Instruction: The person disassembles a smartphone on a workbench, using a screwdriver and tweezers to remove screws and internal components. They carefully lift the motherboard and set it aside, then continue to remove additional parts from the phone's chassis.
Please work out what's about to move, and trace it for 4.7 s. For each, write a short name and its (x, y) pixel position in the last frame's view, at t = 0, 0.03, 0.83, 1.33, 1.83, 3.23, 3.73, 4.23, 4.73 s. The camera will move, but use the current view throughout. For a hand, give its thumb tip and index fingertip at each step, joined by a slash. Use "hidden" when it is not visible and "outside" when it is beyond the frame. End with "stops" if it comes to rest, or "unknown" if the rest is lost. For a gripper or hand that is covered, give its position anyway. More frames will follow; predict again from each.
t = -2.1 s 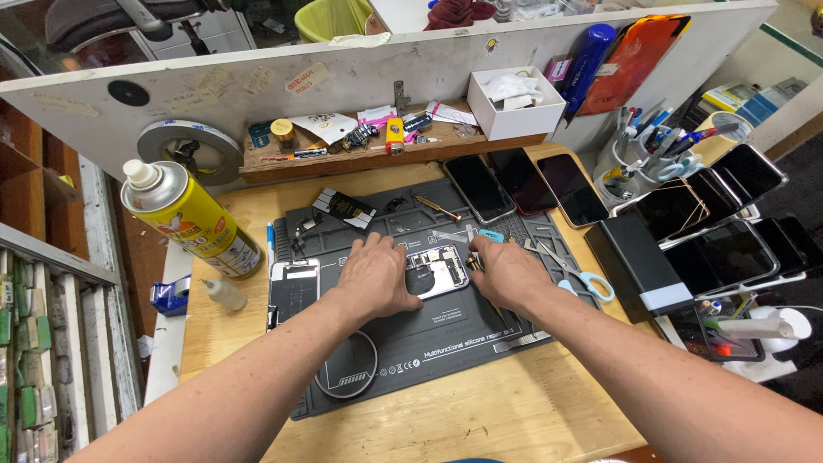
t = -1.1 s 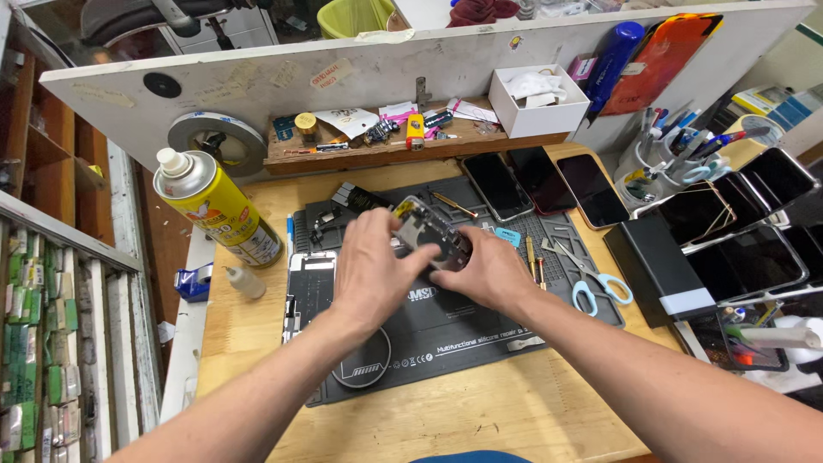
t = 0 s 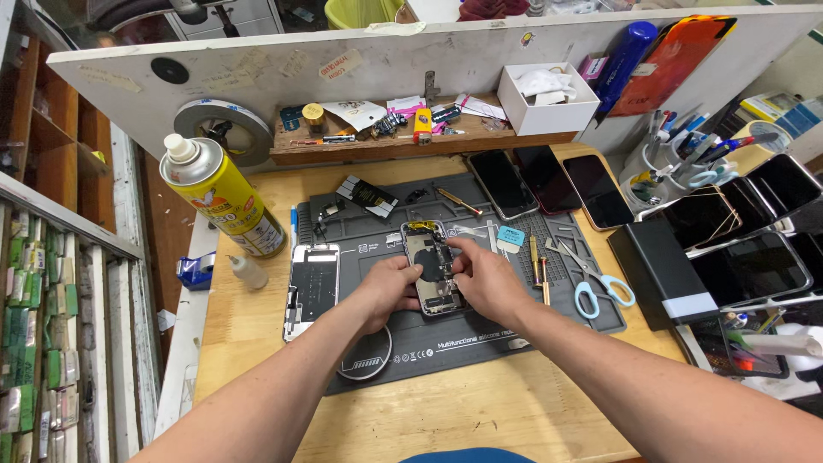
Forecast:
right hand: (460, 278)/(449, 242) (459, 277)/(448, 242) (459, 278)/(450, 260) (457, 281)/(449, 266) (460, 284)/(455, 278) (465, 294)/(456, 279) (466, 290)/(457, 274) (531, 238)/(532, 233) (534, 253)/(541, 250)

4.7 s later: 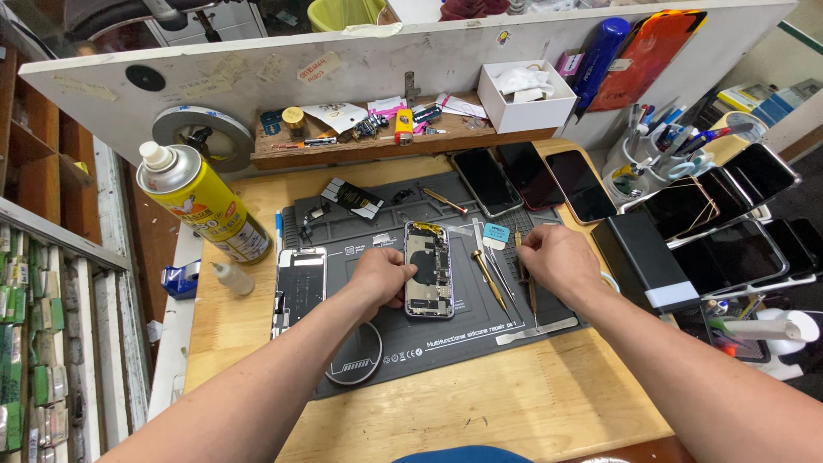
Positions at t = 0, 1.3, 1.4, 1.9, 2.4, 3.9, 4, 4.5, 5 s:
opened smartphone chassis: (428, 270) (428, 269) (426, 270) (431, 263) (436, 255) (427, 263) stops
copper screwdriver with pale grip: (531, 291) (486, 229) (483, 229) (485, 267) (502, 214) (525, 255) (527, 255) (549, 242) (549, 242)
slim brass screwdriver: (519, 251) (519, 251) (519, 251) (519, 251) (519, 251) (519, 251) (519, 251) (519, 244) (520, 223)
left hand: (415, 267)/(415, 274) (400, 275)/(400, 259) (400, 276)/(399, 258) (449, 304)/(412, 232) (435, 278)/(428, 223) (412, 305)/(388, 260) (412, 305)/(388, 260) (414, 305)/(388, 258) (413, 281)/(391, 247)
right hand: (521, 250)/(529, 247) (480, 213)/(476, 216) (474, 220)/(474, 222) (482, 279)/(496, 277) (488, 216)/(482, 229) (523, 256)/(534, 223) (525, 254)/(535, 224) (521, 255)/(536, 259) (522, 238)/(535, 238)

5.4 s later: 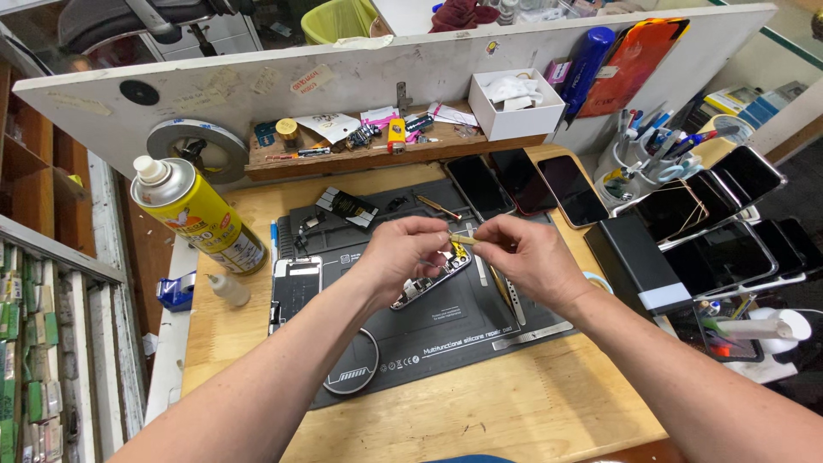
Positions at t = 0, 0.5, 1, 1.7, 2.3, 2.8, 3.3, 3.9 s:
slim brass screwdriver: (469, 240) (474, 244) (476, 247) (476, 254) (470, 268) (490, 278) (532, 269) (581, 267)
left hand: (444, 237)/(446, 227) (439, 250)/(441, 245) (450, 251)/(449, 247) (453, 254)/(452, 253) (448, 261)/(446, 257) (436, 262)/(433, 259) (477, 211)/(472, 199) (548, 201)/(559, 194)
right hand: (475, 249)/(478, 242) (471, 252)/(471, 243) (468, 257)/(467, 248) (466, 266)/(462, 257) (466, 276)/(461, 269) (489, 282)/(488, 281) (539, 270)/(541, 274) (572, 261)/(574, 267)

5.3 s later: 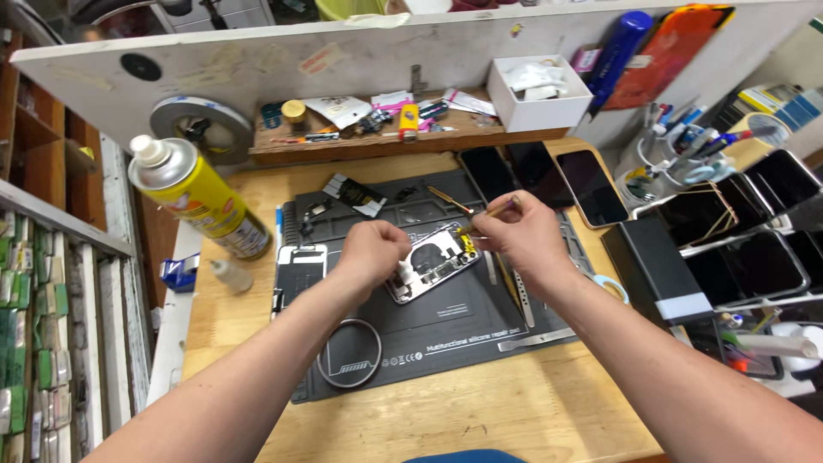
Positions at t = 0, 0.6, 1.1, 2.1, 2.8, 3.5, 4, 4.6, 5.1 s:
opened smartphone chassis: (432, 264) (426, 259) (421, 261) (411, 262) (409, 266) (410, 267) (415, 268) (414, 270) (421, 266)
slim brass screwdriver: (484, 219) (462, 227) (441, 252) (414, 256) (411, 260) (415, 264) (424, 258) (428, 245) (443, 243)
left hand: (415, 248)/(407, 245) (417, 302)/(390, 257) (419, 301)/(391, 253) (417, 300)/(393, 251) (410, 304)/(399, 253) (413, 304)/(395, 248) (413, 306)/(390, 251) (396, 267)/(390, 267) (346, 240)/(347, 238)
right hand: (476, 216)/(485, 209) (453, 236)/(461, 219) (442, 248)/(445, 237) (406, 262)/(424, 257) (410, 262)/(410, 251) (415, 258)/(407, 244) (430, 257)/(418, 245) (429, 237)/(430, 227) (443, 235)/(446, 226)

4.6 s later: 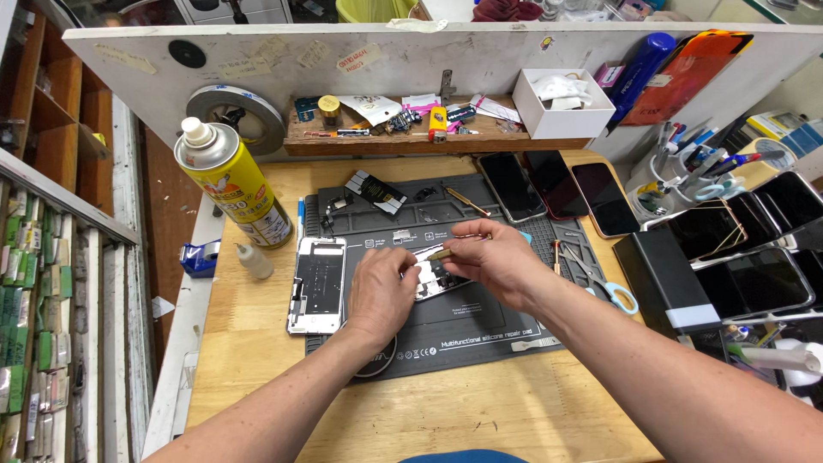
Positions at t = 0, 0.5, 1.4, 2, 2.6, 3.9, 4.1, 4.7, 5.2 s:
slim brass screwdriver: (450, 250) (465, 248) (470, 251) (466, 261) (463, 264) hidden hidden hidden (466, 255)
left hand: (418, 269)/(411, 268) (368, 239)/(369, 238) (392, 276)/(379, 258) (435, 306)/(410, 257) (436, 304)/(410, 256) (431, 300)/(411, 264) (430, 302)/(412, 260) (431, 302)/(411, 259) (430, 288)/(417, 263)
right hand: (453, 241)/(453, 232) (466, 240)/(468, 232) (467, 243)/(466, 235) (469, 265)/(461, 248) (468, 267)/(459, 252) (435, 274)/(423, 273) (442, 273)/(428, 268) (443, 274)/(431, 264) (468, 250)/(466, 230)

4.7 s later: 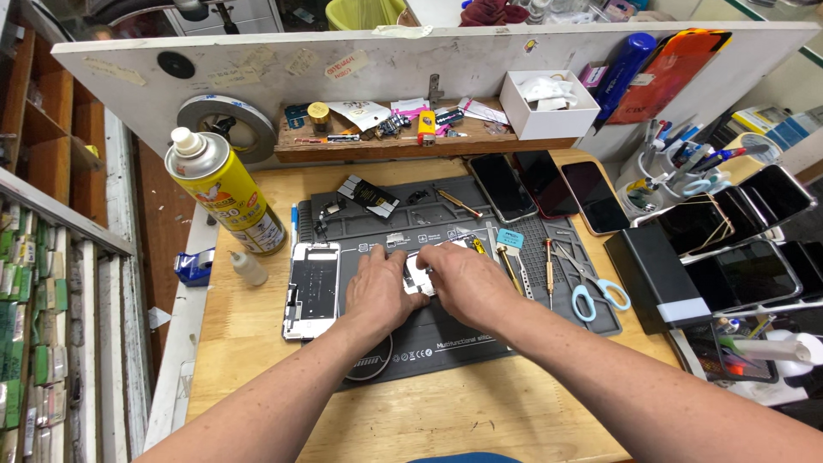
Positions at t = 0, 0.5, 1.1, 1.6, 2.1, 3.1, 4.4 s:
opened smartphone chassis: (424, 269) (439, 269) (438, 269) (438, 269) (438, 269) (438, 269) (442, 250)
slim brass screwdriver: hidden (459, 256) (462, 251) (469, 250) (472, 250) (506, 262) hidden
left hand: (425, 304)/(404, 261) (424, 290)/(410, 266) (364, 253)/(363, 253) (357, 242)/(354, 244) (364, 245)/(363, 242) (357, 228)/(360, 217) (422, 246)/(440, 244)
right hand: (435, 276)/(424, 266) (461, 251)/(458, 231) (461, 244)/(463, 233) (467, 244)/(468, 234) (471, 243)/(473, 235) (516, 267)/(525, 224) (469, 249)/(459, 245)

